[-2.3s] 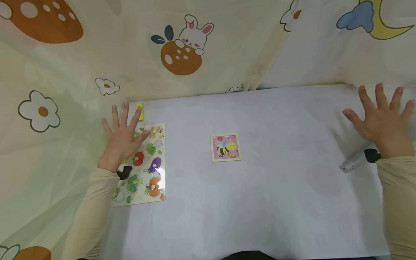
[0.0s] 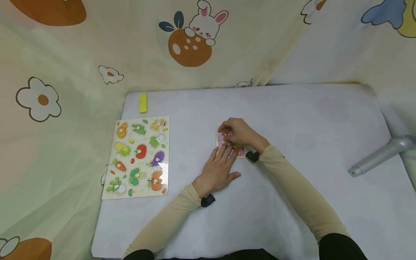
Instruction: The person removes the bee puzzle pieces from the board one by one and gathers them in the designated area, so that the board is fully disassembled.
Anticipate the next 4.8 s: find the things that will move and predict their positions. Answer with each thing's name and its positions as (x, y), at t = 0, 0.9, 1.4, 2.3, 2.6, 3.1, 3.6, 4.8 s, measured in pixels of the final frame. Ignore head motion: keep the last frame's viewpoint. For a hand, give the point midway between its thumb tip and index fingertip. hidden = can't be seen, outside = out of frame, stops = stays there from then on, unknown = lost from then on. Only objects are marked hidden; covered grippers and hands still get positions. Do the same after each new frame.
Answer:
pink corner jigsaw piece: (221, 136) (222, 137) (221, 137) (267, 118) (267, 123) (262, 128) (263, 129) hidden
right hand: (223, 136) (224, 136) (223, 135) (269, 118) (271, 122) (266, 127) (266, 129) (237, 134)

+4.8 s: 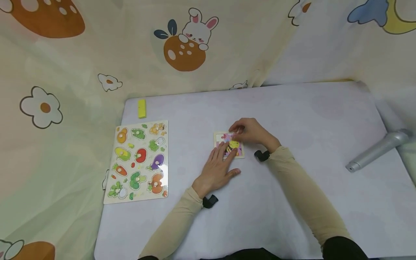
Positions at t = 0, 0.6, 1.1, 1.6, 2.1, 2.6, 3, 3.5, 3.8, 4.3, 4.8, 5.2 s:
pink jigsaw piece with red mark: (227, 136) (228, 137) (228, 136) (228, 136) (228, 136) (228, 136) (234, 132) (259, 126) (268, 127) stops
right hand: (233, 135) (231, 137) (231, 138) (231, 138) (231, 138) (230, 139) (237, 134) (264, 126) (273, 127) (278, 128) stops

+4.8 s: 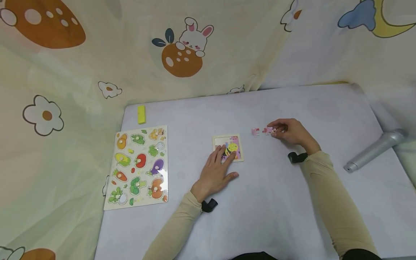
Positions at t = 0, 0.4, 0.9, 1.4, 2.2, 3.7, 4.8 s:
right hand: (274, 130) (273, 131) (273, 130) (254, 134) (238, 140) (237, 141) (239, 138)

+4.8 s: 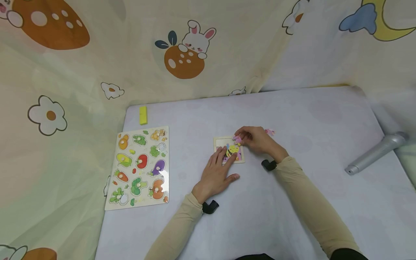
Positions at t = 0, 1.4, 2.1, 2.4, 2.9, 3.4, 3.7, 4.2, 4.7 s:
pink corner jigsaw piece with yellow tab: (238, 139) (285, 131) stops
right hand: (241, 140) (290, 130) (288, 131) (287, 130) (264, 129) (234, 138) (225, 143) (225, 148) (225, 149)

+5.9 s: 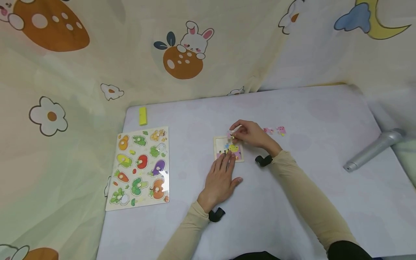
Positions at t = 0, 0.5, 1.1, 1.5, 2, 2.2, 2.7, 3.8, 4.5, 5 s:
pink jigsaw piece with bee tail: (231, 135) (242, 134) (259, 138) (261, 142) stops
right hand: (234, 133) (244, 135) (261, 139) (263, 143) (263, 144) (263, 144) (257, 141) (231, 149) stops

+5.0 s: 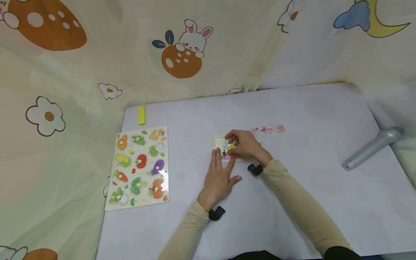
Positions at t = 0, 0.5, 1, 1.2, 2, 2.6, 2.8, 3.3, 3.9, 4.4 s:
jigsaw piece with bee stripes and blue wing: (227, 148) (227, 147) (226, 147) (226, 147) (242, 135) (262, 135) (268, 137) (271, 141) stops
right hand: (228, 147) (227, 148) (228, 148) (227, 148) (244, 134) (267, 134) (274, 136) (278, 141) stops

